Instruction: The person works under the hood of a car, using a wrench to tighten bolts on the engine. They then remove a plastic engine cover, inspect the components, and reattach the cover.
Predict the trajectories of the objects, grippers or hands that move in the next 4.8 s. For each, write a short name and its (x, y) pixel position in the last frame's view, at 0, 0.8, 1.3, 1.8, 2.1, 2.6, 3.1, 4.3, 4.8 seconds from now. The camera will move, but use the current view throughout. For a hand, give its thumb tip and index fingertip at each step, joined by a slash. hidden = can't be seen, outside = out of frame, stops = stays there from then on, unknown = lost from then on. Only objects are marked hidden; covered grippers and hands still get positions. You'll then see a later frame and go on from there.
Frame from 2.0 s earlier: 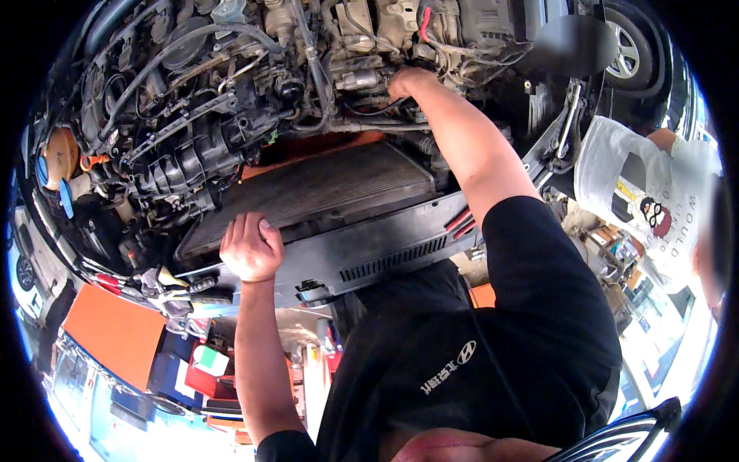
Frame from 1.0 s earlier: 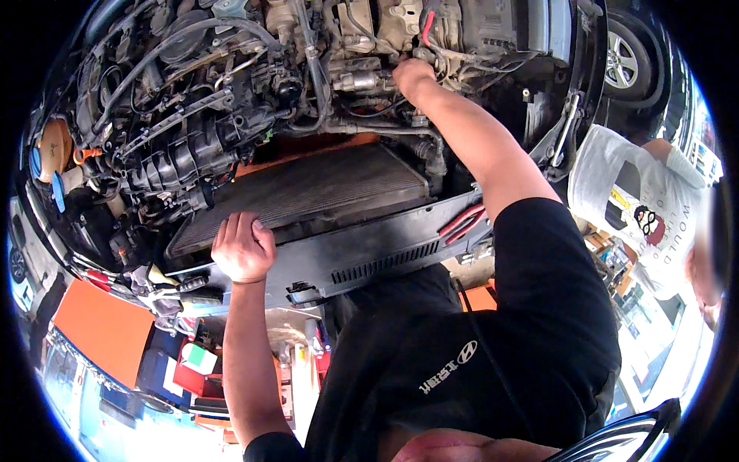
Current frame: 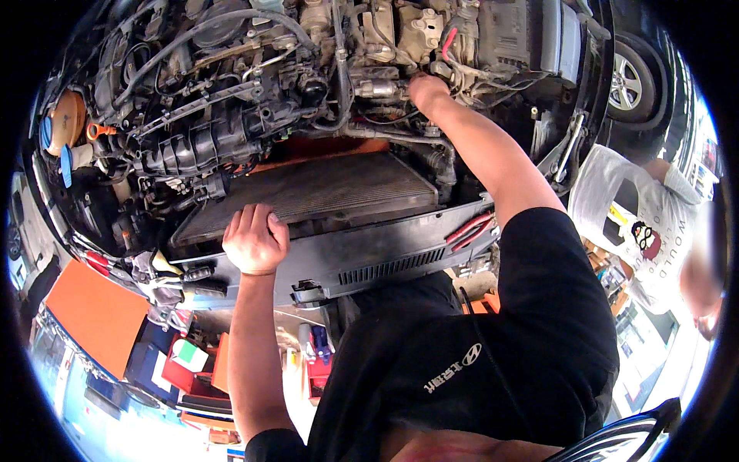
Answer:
right hand: (424, 97)/(419, 90) (412, 90)/(411, 78) (416, 90)/(415, 80) (418, 83)/(416, 75) (416, 83)/(414, 75) (420, 86)/(415, 72) (424, 92)/(412, 77) (400, 77)/(396, 69) (404, 80)/(399, 76)

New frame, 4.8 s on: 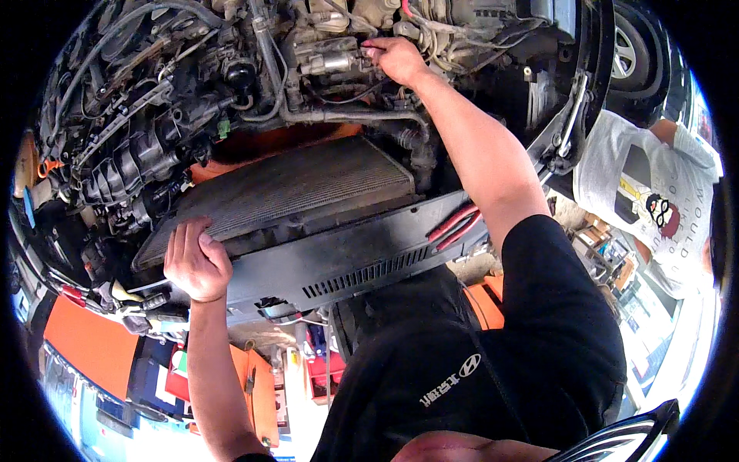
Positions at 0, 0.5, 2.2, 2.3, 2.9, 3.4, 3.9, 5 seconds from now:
right hand: (368, 50)/(363, 46) (362, 31)/(354, 30) (370, 52)/(370, 43) (370, 52)/(372, 41) (378, 58)/(377, 56) (378, 60)/(377, 58) (392, 70)/(393, 68) (372, 76)/(385, 66)

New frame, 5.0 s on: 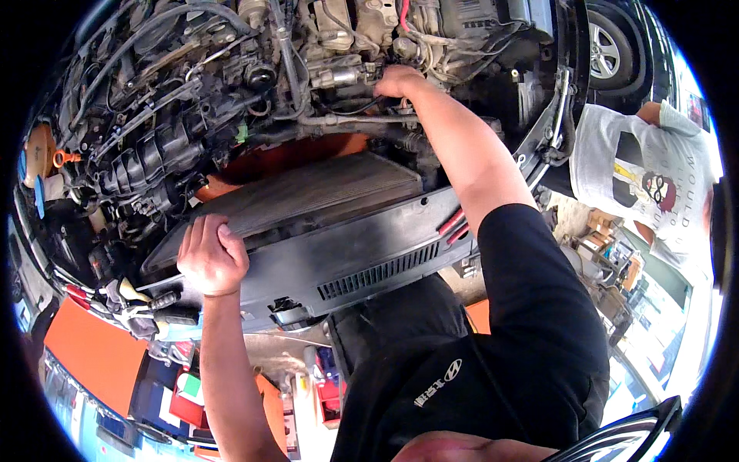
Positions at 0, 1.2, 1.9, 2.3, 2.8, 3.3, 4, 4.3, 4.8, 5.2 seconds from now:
black cable connector: (379, 75) (378, 77) (375, 77) (377, 79) (388, 78) (367, 86) (375, 93) stops
left hand: (224, 227)/(225, 222) (229, 226)/(228, 222) (228, 226)/(229, 223) (231, 228)/(229, 224) (238, 218)/(235, 217) (361, 122)/(342, 111) (395, 93)/(377, 105) (393, 91)/(375, 110) (391, 94)/(374, 98) (389, 88)/(373, 98)
right hand: (374, 93)/(385, 84) (381, 90)/(386, 88) (380, 93)/(387, 89) (374, 95)/(385, 90) (392, 74)/(393, 71) (380, 97)/(380, 99) (371, 77)/(375, 92) (375, 84)/(379, 96) stops

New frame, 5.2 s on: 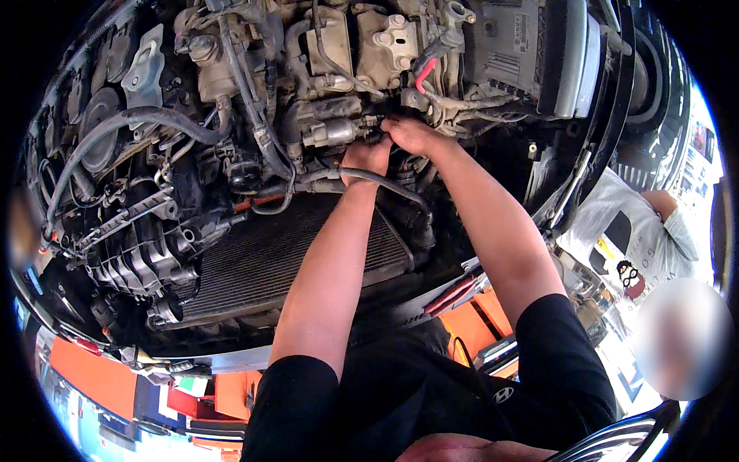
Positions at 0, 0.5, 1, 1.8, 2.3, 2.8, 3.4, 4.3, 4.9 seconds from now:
black cable connector: (376, 135) (376, 135) (376, 135) (385, 137) (387, 132) (388, 134) (394, 137) (393, 125) (394, 133)
left hand: (390, 133)/(372, 133) (391, 131)/(370, 135) (390, 130)/(373, 142) (399, 156)/(399, 149) (402, 155)/(404, 142) (402, 154)/(397, 139) (385, 151)/(378, 145) (382, 138)/(371, 140) (379, 141)/(370, 143)
right hand: (381, 122)/(383, 130) (382, 126)/(385, 134) (380, 124)/(383, 135) (395, 148)/(393, 142) (394, 139)/(399, 109) (393, 140)/(395, 121) (401, 143)/(398, 125) (408, 141)/(404, 137) (395, 148)/(393, 127)

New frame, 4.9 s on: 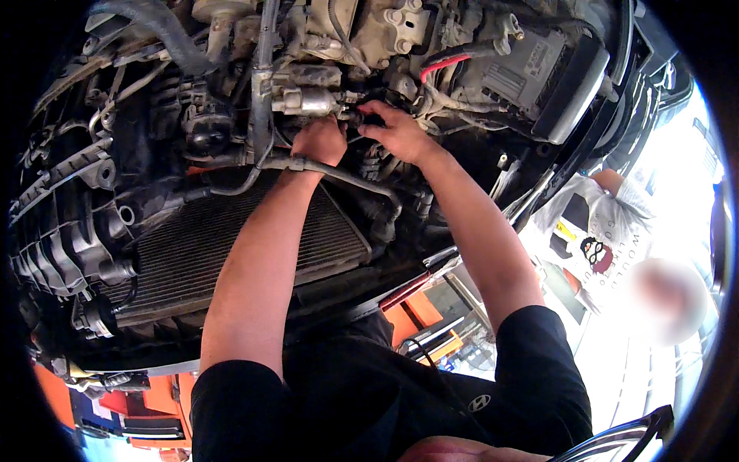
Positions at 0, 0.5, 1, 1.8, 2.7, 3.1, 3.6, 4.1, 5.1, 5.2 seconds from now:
black cable connector: (361, 118) (362, 119) (364, 117) (358, 113) (357, 116) (357, 115) (353, 117) (343, 121) (354, 112) (354, 112)
left hand: (344, 125)/(332, 128) (343, 124)/(331, 130) (341, 125)/(332, 130) (351, 129)/(338, 129) (347, 131)/(344, 128) (350, 130)/(349, 127) (347, 129)/(341, 128) (333, 132)/(329, 131) (334, 256)/(332, 240) (352, 267)/(350, 260)
right hand: (362, 131)/(361, 112) (363, 122)/(368, 109) (360, 124)/(366, 109) (358, 116)/(368, 104) (363, 125)/(364, 111) (365, 123)/(364, 110) (368, 130)/(367, 124) (360, 144)/(353, 126) (346, 134)/(356, 118) (343, 134)/(353, 124)

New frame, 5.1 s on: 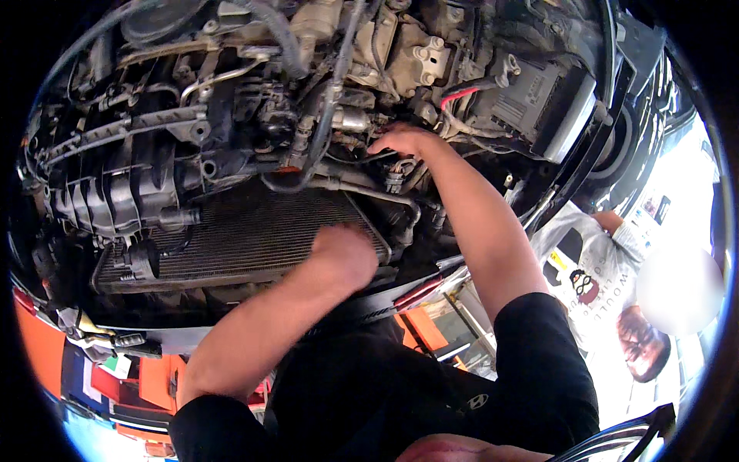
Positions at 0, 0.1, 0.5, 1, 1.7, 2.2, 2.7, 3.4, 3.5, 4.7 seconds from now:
black cable connector: (380, 133) (380, 133) hidden hidden (391, 138) (394, 143) (394, 143) (385, 131) (385, 131) hidden
left hand: (357, 256)/(355, 244) (373, 266)/(370, 261) (385, 257)/(383, 237) (390, 259)/(390, 234) (374, 253)/(368, 235) (397, 196)/(384, 196) (382, 139)/(382, 130) (368, 140)/(362, 125) (369, 139)/(363, 125) (373, 123)/(371, 115)
right hand: (372, 152)/(380, 139) (370, 152)/(378, 144) (377, 151)/(387, 150) (384, 149)/(388, 146) (388, 151)/(394, 130) (412, 160)/(408, 155) (408, 174)/(398, 158) (406, 155)/(408, 156) (407, 154)/(409, 155) (415, 149)/(414, 149)

